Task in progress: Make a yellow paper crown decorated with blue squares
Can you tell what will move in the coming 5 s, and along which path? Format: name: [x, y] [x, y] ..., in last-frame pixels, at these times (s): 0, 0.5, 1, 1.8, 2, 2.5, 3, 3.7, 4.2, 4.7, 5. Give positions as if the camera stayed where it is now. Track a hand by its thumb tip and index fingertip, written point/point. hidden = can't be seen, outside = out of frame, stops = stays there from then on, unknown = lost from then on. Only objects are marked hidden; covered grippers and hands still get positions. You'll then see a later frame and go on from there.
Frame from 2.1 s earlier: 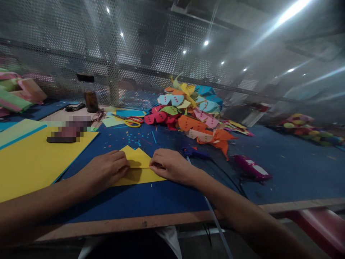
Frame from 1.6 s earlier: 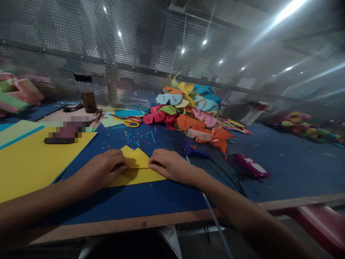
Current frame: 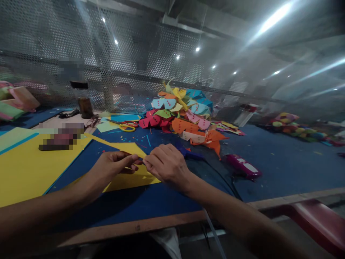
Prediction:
pleated yellow paper triangle: [131, 155] [137, 156] [133, 158] [132, 169] [131, 168] [130, 169] [130, 168] [129, 172] stops
left hand: [143, 156]/[141, 162] [140, 158]/[134, 165] [132, 156]/[131, 153] [125, 162]/[129, 163] [126, 162]/[129, 163] [127, 164]/[129, 163] [126, 161]/[130, 163] [123, 164]/[131, 167] [121, 176]/[127, 174] [123, 192]/[133, 180] [124, 193]/[133, 181]
right hand: [145, 160]/[148, 164] [154, 143]/[155, 139] [155, 145]/[153, 142] [149, 163]/[140, 163] [145, 174]/[136, 170] [141, 178]/[137, 177] [135, 186]/[138, 184] [134, 183]/[136, 182] [135, 172]/[137, 174] [135, 172]/[138, 173] [132, 179]/[134, 175]

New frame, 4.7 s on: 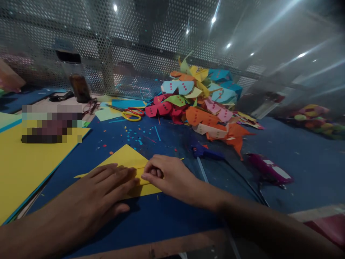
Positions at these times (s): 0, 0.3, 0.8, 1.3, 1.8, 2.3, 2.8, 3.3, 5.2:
pleated yellow paper triangle: [138, 174] [138, 174] [138, 174] [138, 174] [136, 174] [136, 175] [138, 175] [137, 174] [92, 122]
left hand: [130, 204]/[141, 185] [132, 205]/[141, 186] [129, 210]/[140, 186] [131, 210]/[140, 187] [131, 207]/[139, 190] [132, 208]/[138, 192] [126, 208]/[138, 192] [114, 187]/[131, 186] [92, 127]/[82, 123]
right hand: [143, 174]/[146, 175] [141, 185]/[142, 178] [141, 182]/[143, 177] [140, 181]/[142, 176] [140, 178]/[143, 176] [145, 178]/[142, 174] [155, 178]/[147, 171] [158, 179]/[148, 171] [130, 115]/[132, 109]

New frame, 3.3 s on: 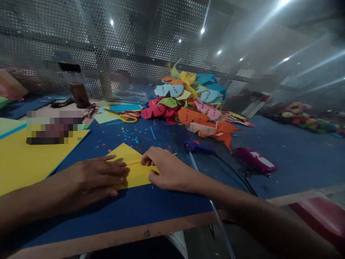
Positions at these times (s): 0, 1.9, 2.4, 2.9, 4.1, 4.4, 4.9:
pleated yellow paper triangle: [134, 168] [92, 121] [100, 130] [101, 129] [101, 126] [103, 130] [105, 133]
scissors with red and yellow handles: [125, 116] [125, 116] [137, 119] [150, 123] [155, 156] [152, 159] [150, 160]
left hand: [113, 179]/[128, 179] [92, 125]/[83, 123] [100, 131]/[92, 131] [102, 132]/[94, 134] [99, 129]/[97, 125] [102, 133]/[101, 129] [104, 137]/[101, 132]
right hand: [153, 172]/[144, 166] [127, 117]/[129, 112] [126, 118]/[128, 113] [144, 127]/[146, 125] [149, 160]/[164, 158] [144, 164]/[161, 162] [142, 167]/[160, 164]

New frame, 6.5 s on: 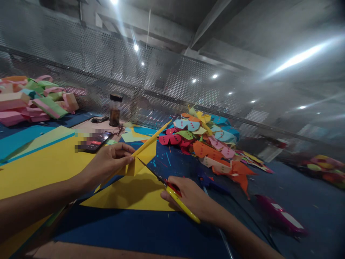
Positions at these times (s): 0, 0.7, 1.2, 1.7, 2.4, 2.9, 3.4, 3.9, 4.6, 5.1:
pleated yellow paper triangle: [137, 155] [137, 155] [137, 154] [137, 154] [137, 154] [132, 145] [138, 165] [150, 188] [148, 197] [147, 200]
scissors with red and yellow handles: [168, 187] [167, 187] [167, 187] [167, 188] [168, 188] [171, 160] [161, 155] [152, 150] stops
right hand: [157, 192]/[174, 196] [157, 193]/[174, 198] [157, 193]/[175, 198] [159, 193]/[174, 197] [163, 196]/[172, 196] [168, 166]/[175, 162] unknown

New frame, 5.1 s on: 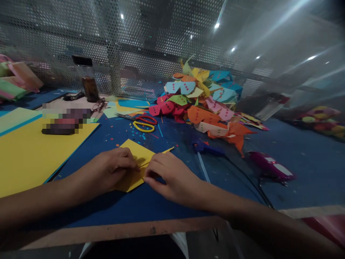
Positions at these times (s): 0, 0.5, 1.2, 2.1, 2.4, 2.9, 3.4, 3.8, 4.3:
left hand: [127, 167]/[138, 175] [133, 170]/[138, 178] [138, 169]/[136, 176] stops
right hand: [146, 176]/[147, 180] [146, 174]/[147, 178] [145, 173]/[148, 175] [148, 172]/[150, 175] [148, 173]/[151, 175] [148, 172]/[151, 175] [148, 173]/[150, 175] [147, 174]/[142, 174] [150, 178]/[144, 179]

